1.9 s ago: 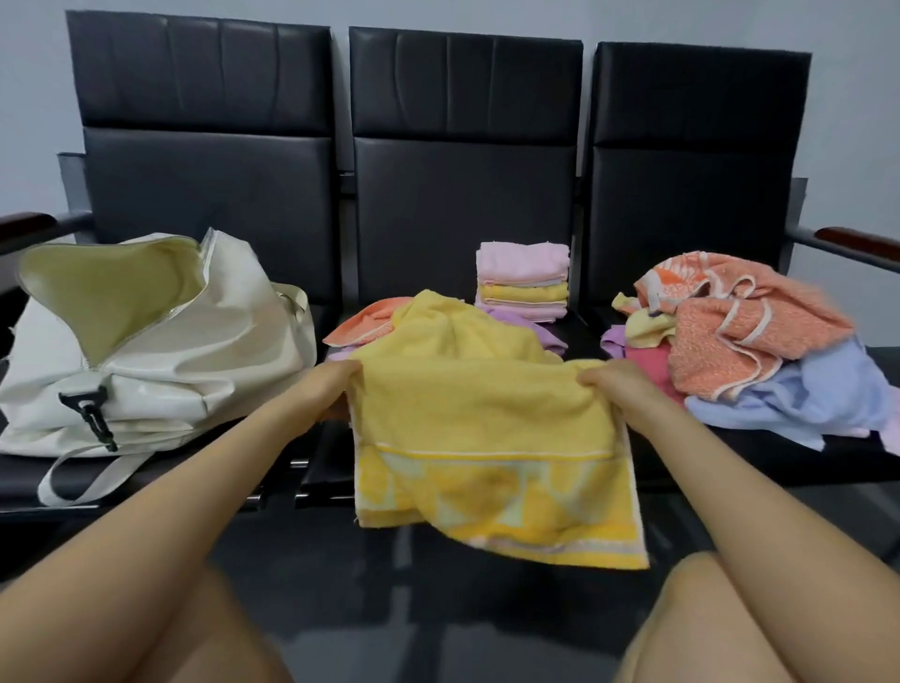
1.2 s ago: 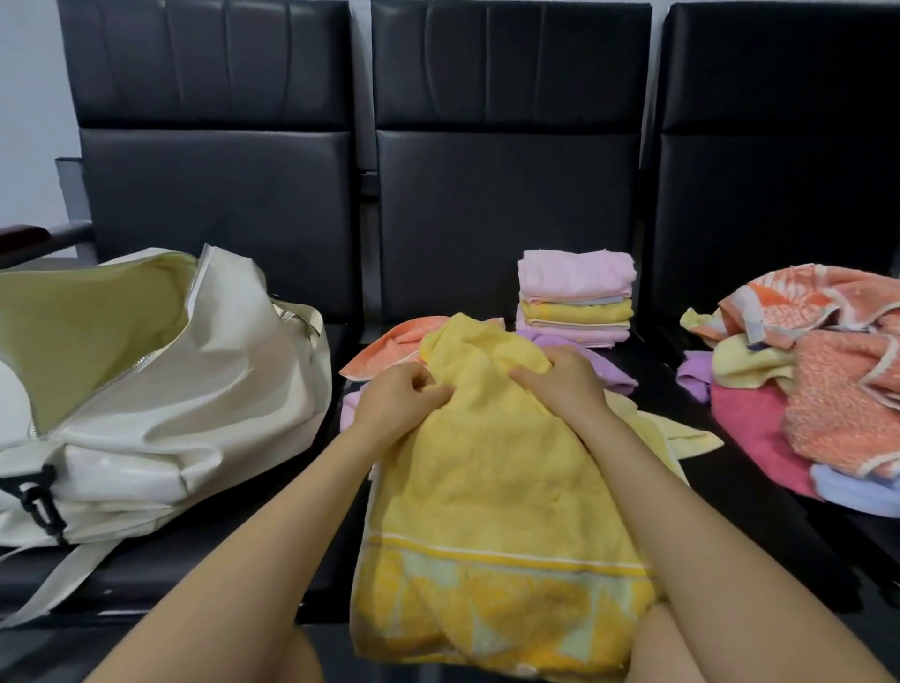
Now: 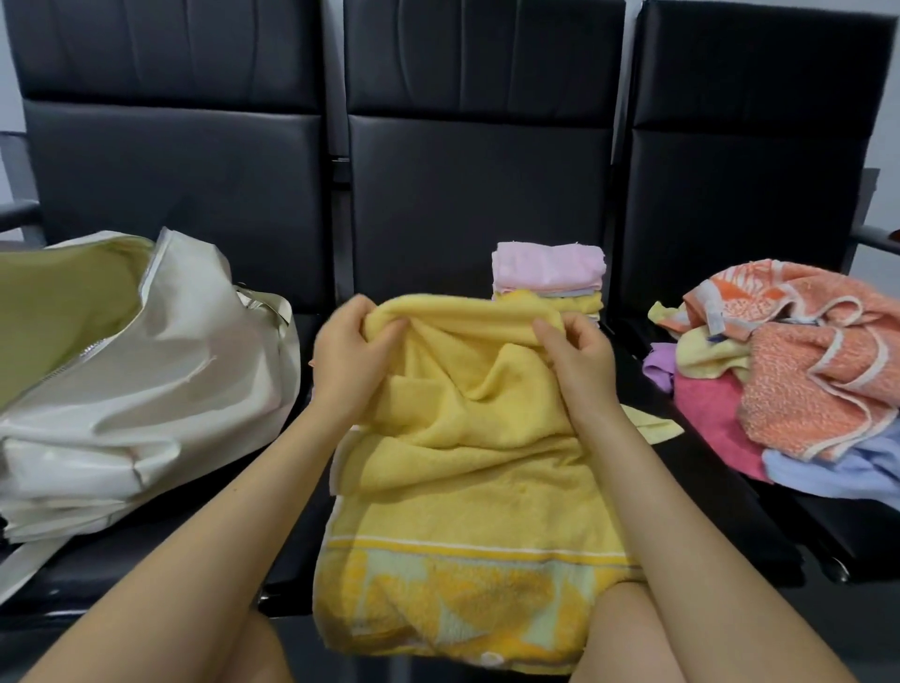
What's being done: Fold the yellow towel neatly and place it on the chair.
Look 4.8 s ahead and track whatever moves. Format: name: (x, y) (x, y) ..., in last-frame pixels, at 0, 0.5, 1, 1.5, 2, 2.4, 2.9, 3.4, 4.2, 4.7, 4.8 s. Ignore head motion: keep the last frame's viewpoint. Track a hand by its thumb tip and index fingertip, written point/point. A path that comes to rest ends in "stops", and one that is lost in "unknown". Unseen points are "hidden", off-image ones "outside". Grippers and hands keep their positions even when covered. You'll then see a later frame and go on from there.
yellow towel with patterned border: (471, 462) (471, 484) (473, 480) (469, 481) (479, 463) (477, 484) (478, 501) (489, 489) (476, 394) (465, 387) (463, 382)
left hand: (400, 316)/(379, 330) (447, 369)/(420, 385) (428, 378)/(401, 382) (387, 356)/(387, 358) (378, 314)/(365, 298) (460, 367)/(445, 397) (439, 579)/(429, 540) (442, 499)/(420, 506) (450, 394)/(453, 389) (440, 440)/(461, 404) (432, 420)/(456, 415)
right hand: (537, 324)/(545, 341) (510, 351)/(518, 360) (536, 347)/(533, 342) (555, 339)/(547, 346) (572, 335)/(574, 335) (545, 368)/(531, 380) (515, 449)/(511, 441) (536, 544)/(555, 527) (536, 381)/(529, 380) (481, 425)/(486, 391) (470, 442)/(481, 387)

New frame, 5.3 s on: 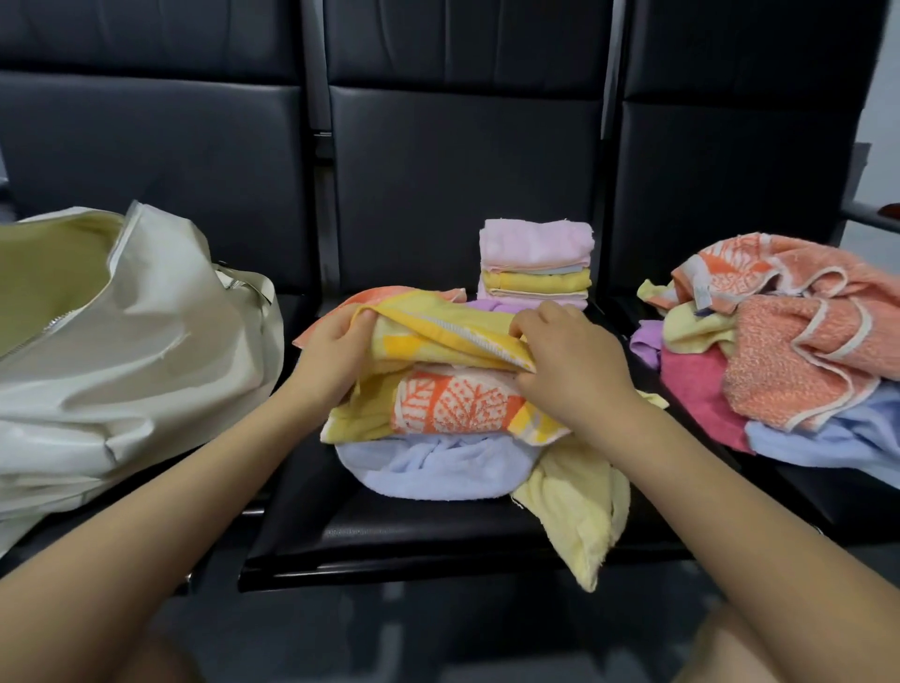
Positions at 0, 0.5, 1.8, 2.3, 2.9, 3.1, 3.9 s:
yellow towel with patterned border: (439, 342) (458, 335) (442, 335) (443, 334) (483, 333) (482, 434) (485, 480)
orange leaf-pattern towel: (453, 401) (479, 397) (480, 410) stops
left hand: (369, 308)/(388, 327) (359, 337)/(357, 337) (374, 329)/(360, 347) (368, 324)/(361, 343) (350, 262)/(364, 287) (364, 328)/(370, 352) (387, 377)/(388, 402)
right hand: (517, 357)/(513, 320) (551, 340)/(558, 318) (534, 330)/(540, 329) (535, 320)/(534, 317) (603, 251)/(592, 252) (596, 318)/(588, 324) (572, 408)/(575, 413)

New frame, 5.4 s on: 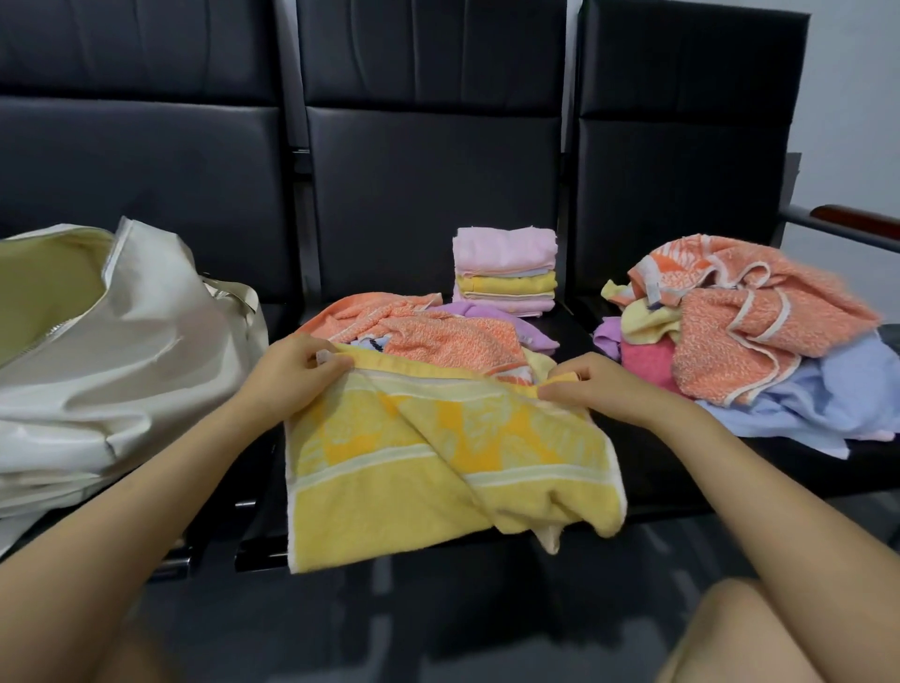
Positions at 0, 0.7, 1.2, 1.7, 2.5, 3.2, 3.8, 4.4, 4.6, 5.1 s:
yellow towel with patterned border: (443, 458) (440, 445) (453, 227) (475, 385) (446, 455) (444, 432) (443, 430) (459, 441) (461, 442) (450, 401)
left hand: (348, 355)/(324, 378) (343, 357)/(345, 370) outside/(261, 16) (313, 136)/(298, 181) (348, 316)/(336, 306) (479, 578)/(461, 535) (479, 565)/(474, 512) (449, 564)/(466, 522) (475, 541)/(467, 524) (469, 454)/(438, 437)
right hand: (535, 392)/(569, 405) (552, 346)/(553, 363) outside/(716, 39) (615, 113)/(633, 120) (532, 316)/(536, 306) (573, 478)/(606, 502) (624, 459)/(614, 447) (660, 489)/(665, 494) (592, 473)/(606, 468) (541, 484)/(516, 440)

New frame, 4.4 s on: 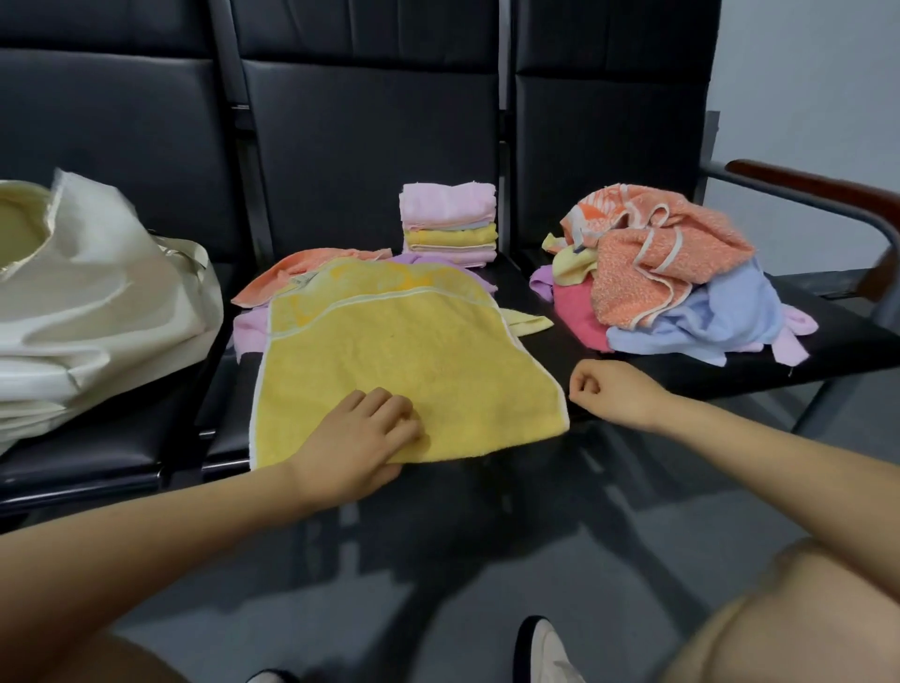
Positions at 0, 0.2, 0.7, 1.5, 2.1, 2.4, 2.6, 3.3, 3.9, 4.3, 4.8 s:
yellow towel with patterned border: (401, 363) (401, 360) (389, 325) (406, 355) (404, 324) (398, 309) (395, 327) (393, 314) (366, 310) (376, 311) (377, 301)
left hand: (395, 465)/(408, 429) (414, 439)/(408, 429) (401, 360)/(378, 356) (304, 359)/(280, 394) (284, 264)/(284, 283) (291, 257)/(294, 267) (307, 289)/(295, 298) (428, 320)/(429, 293) (364, 278)/(365, 274) (368, 274)/(364, 242) (376, 302)/(367, 281)
right hand: (573, 395)/(577, 398) (511, 380)/(523, 375) (471, 394)/(451, 361) (520, 352)/(525, 363) (495, 260)/(500, 282) (484, 255)/(488, 270) (472, 292)/(484, 294) (481, 296)/(481, 299) (385, 304)/(370, 303) (399, 308)/(399, 280) (407, 279)/(406, 270)

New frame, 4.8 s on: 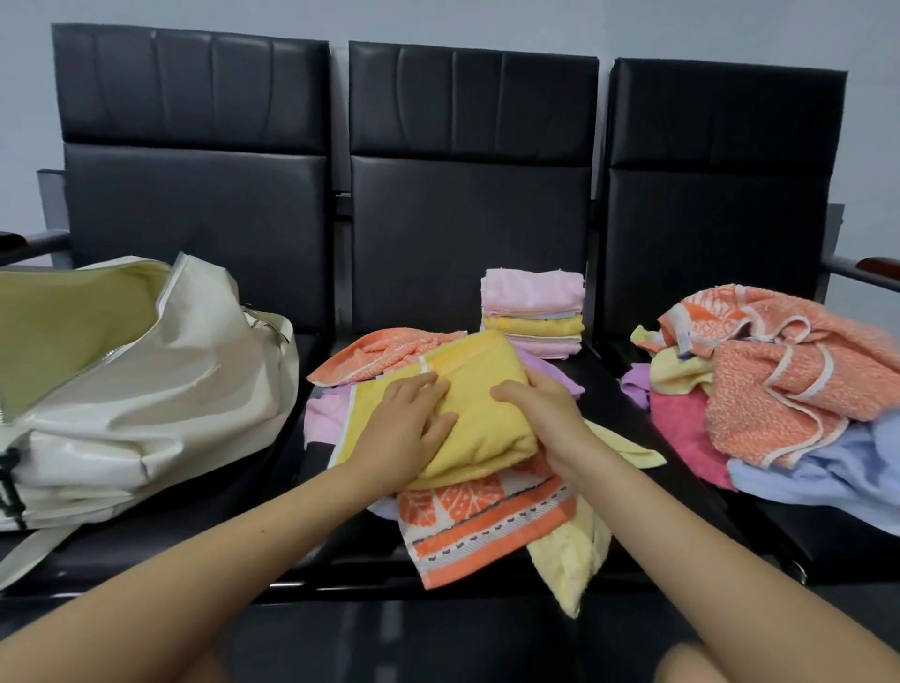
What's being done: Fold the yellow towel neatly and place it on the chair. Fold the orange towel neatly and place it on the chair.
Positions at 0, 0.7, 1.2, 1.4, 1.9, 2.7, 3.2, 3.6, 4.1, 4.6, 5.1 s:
yellow towel with patterned border: (457, 408) (389, 420) (396, 422) (405, 377) (422, 323) (531, 286) (531, 275) stops
orange leaf-pattern towel: (478, 510) (478, 510) (478, 510) (478, 510) (478, 510) (478, 510) (478, 510) (467, 408) (478, 396) (461, 385) (446, 381)
left hand: (456, 413)/(446, 379) (375, 379)/(374, 388) (368, 389)/(363, 409) (381, 347)/(380, 359) (399, 305)/(409, 319) (508, 280)/(497, 275) (473, 289)/(477, 294) (411, 391)/(412, 400) (443, 352)/(455, 365) (411, 351)/(417, 347) (389, 385)/(393, 371)
right hand: (491, 387)/(491, 376) (399, 419)/(418, 370) (378, 423)/(391, 414) (399, 388)/(398, 380) (468, 332)/(444, 345) (568, 282)/(575, 284) (543, 305)/(536, 317) (517, 378)/(529, 395) (533, 351)/(519, 365) (519, 365)/(515, 372) (529, 323)/(521, 334)

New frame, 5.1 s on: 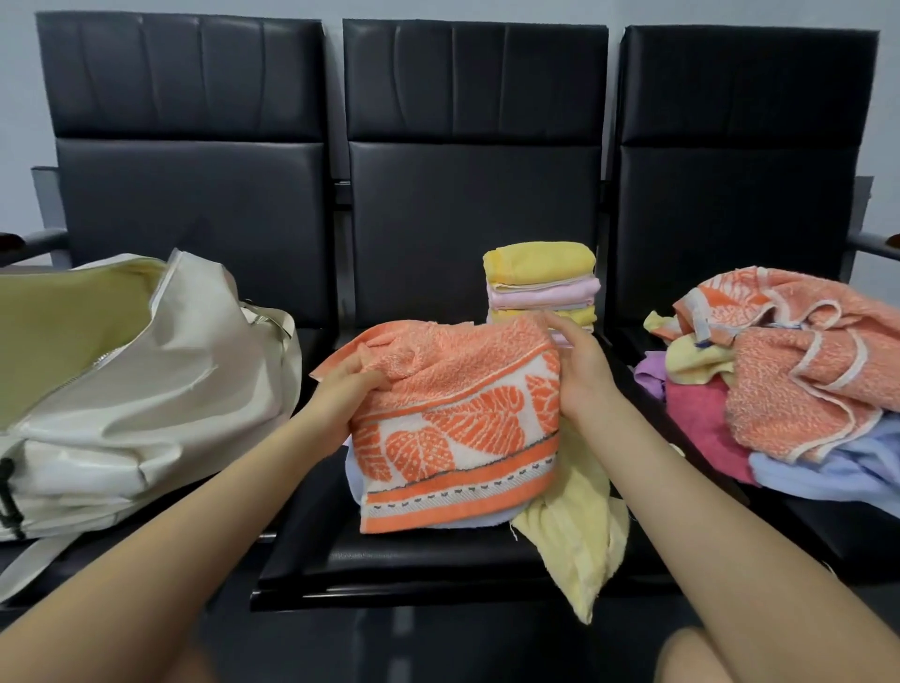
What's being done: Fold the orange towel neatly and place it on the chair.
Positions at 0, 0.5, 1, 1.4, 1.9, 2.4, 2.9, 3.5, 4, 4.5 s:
orange leaf-pattern towel: (450, 380) (449, 371) (489, 426) (473, 458) (463, 471) (484, 468) (476, 485) (482, 488) stops
left hand: (392, 382)/(395, 368) (358, 335)/(378, 343) (370, 452)/(369, 447) (380, 383)/(377, 387) (391, 338)/(387, 359) (377, 332)/(369, 347) (437, 350)/(437, 370) (382, 375)/(396, 380) (405, 321)/(405, 329) (394, 343)/(387, 345)
right hand: (537, 315)/(529, 326) (550, 318)/(536, 325) (634, 404)/(639, 404) (519, 351)/(525, 343) (460, 329)/(468, 339) (568, 338)/(567, 350) (481, 337)/(488, 351) (566, 364)/(558, 356) (572, 333)/(567, 321) (575, 362)/(575, 362)

